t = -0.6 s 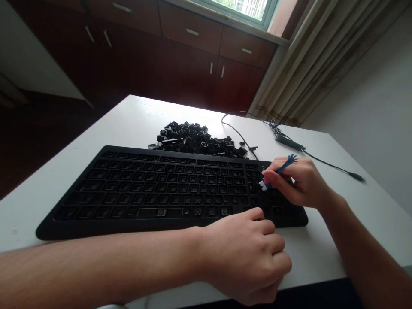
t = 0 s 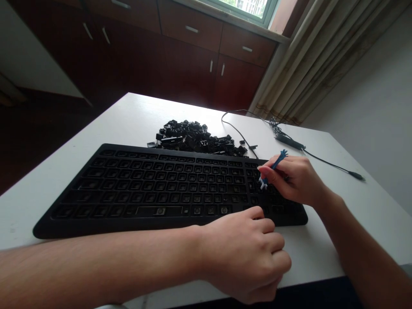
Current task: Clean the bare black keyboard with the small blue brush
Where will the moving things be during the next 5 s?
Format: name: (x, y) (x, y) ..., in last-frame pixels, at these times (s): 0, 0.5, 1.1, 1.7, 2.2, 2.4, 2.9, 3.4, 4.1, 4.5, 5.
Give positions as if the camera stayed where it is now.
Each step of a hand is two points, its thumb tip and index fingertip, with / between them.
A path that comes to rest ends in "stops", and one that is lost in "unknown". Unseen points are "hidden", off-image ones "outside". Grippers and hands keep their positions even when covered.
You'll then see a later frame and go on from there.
small blue brush with white bristles: (273, 168) (275, 174) (275, 169) (273, 173) (271, 177) (278, 163) (284, 155) (291, 148) (268, 174) (291, 144) (286, 149)
left hand: (280, 278)/(268, 267) (281, 279)/(268, 266) (280, 279)/(267, 266) (279, 280)/(267, 265) (280, 279)/(267, 267) (280, 279)/(267, 267) (280, 279)/(267, 267) (280, 280)/(267, 267) (289, 279)/(267, 263) stops
right hand: (262, 175)/(269, 183) (264, 180)/(271, 191) (265, 174)/(270, 186) (262, 175)/(269, 188) (260, 182)/(268, 192) (266, 166)/(263, 170) (271, 157)/(264, 158) (276, 149)/(268, 151) (264, 167)/(261, 173) (285, 140)/(275, 149) (276, 149)/(271, 154)

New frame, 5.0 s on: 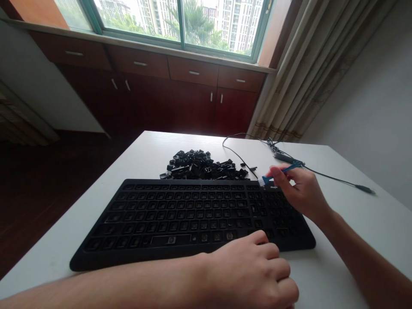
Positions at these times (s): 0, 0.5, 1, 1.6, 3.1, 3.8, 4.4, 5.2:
small blue brush with white bristles: (281, 173) (275, 180) (270, 185) (275, 187) (269, 180) (269, 178) (279, 181) (280, 177)
right hand: (272, 173)/(269, 177) (267, 181)/(269, 189) (263, 186)/(268, 193) (267, 184)/(274, 196) (265, 178)/(259, 181) (261, 181)/(257, 177) (275, 175)/(275, 187) (274, 175)/(274, 185)

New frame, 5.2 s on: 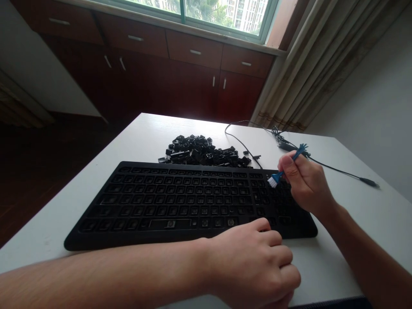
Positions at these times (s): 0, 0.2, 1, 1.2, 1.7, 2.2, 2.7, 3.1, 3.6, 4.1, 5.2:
small blue brush with white bristles: (287, 165) (277, 168) (275, 170) (272, 172) (274, 174) (275, 171) (272, 172) (271, 175) (271, 175) (270, 174) (273, 177)
right hand: (281, 162)/(279, 173) (272, 167)/(270, 174) (269, 171)/(267, 176) (266, 173)/(265, 178) (268, 173)/(270, 183) (270, 168)/(270, 179) (266, 171)/(266, 179) (264, 177)/(264, 182) (264, 175)/(264, 183) (265, 175)/(265, 181) (267, 175)/(270, 185)

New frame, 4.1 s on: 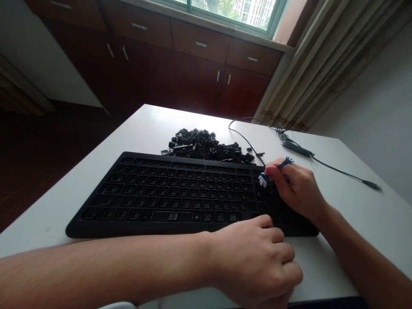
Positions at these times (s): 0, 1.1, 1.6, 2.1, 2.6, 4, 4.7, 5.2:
right hand: (270, 171)/(269, 178) (273, 172)/(274, 183) (271, 172)/(269, 175) (270, 171)/(264, 170) (270, 168)/(264, 171) (271, 167)/(263, 161) (270, 173)/(266, 176) (269, 173)/(266, 175)

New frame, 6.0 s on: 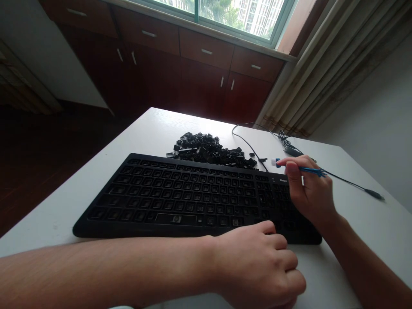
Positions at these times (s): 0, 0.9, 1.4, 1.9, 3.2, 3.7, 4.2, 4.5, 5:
small blue brush with white bristles: (299, 168) (294, 171) (293, 161) (283, 184) (282, 207) (293, 194) (296, 176) (270, 178) (273, 176)
left hand: (300, 305)/(281, 284) (292, 287)/(277, 282) (157, 133)/(151, 137) (174, 148)/(162, 156) outside outside/(246, 292) outside/(247, 292) stops
right hand: (287, 167)/(280, 167) (285, 174)/(278, 172) (285, 166)/(277, 162) (288, 180)/(276, 187) (283, 211)/(279, 217) (286, 193)/(288, 202) (286, 177)/(281, 179) (267, 180)/(260, 179) (270, 178)/(264, 176)

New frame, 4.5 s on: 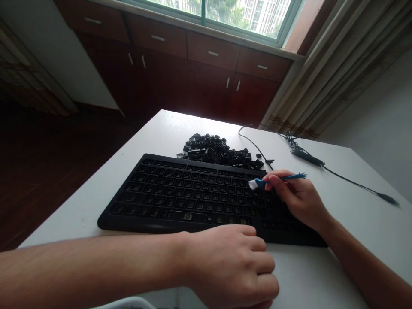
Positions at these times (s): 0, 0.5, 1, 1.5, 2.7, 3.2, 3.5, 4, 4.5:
small blue brush with white bristles: (277, 179) (280, 177) (283, 178) (301, 178) (287, 186) (287, 183) (286, 186) (285, 195) (287, 208)
right hand: (274, 181)/(267, 180) (278, 179)/(272, 177) (279, 180)/(270, 179) (290, 177)/(281, 174) (283, 186)/(275, 192) (285, 180)/(277, 193) (284, 182)/(278, 197) (283, 188)/(283, 208) (282, 194)/(289, 221)

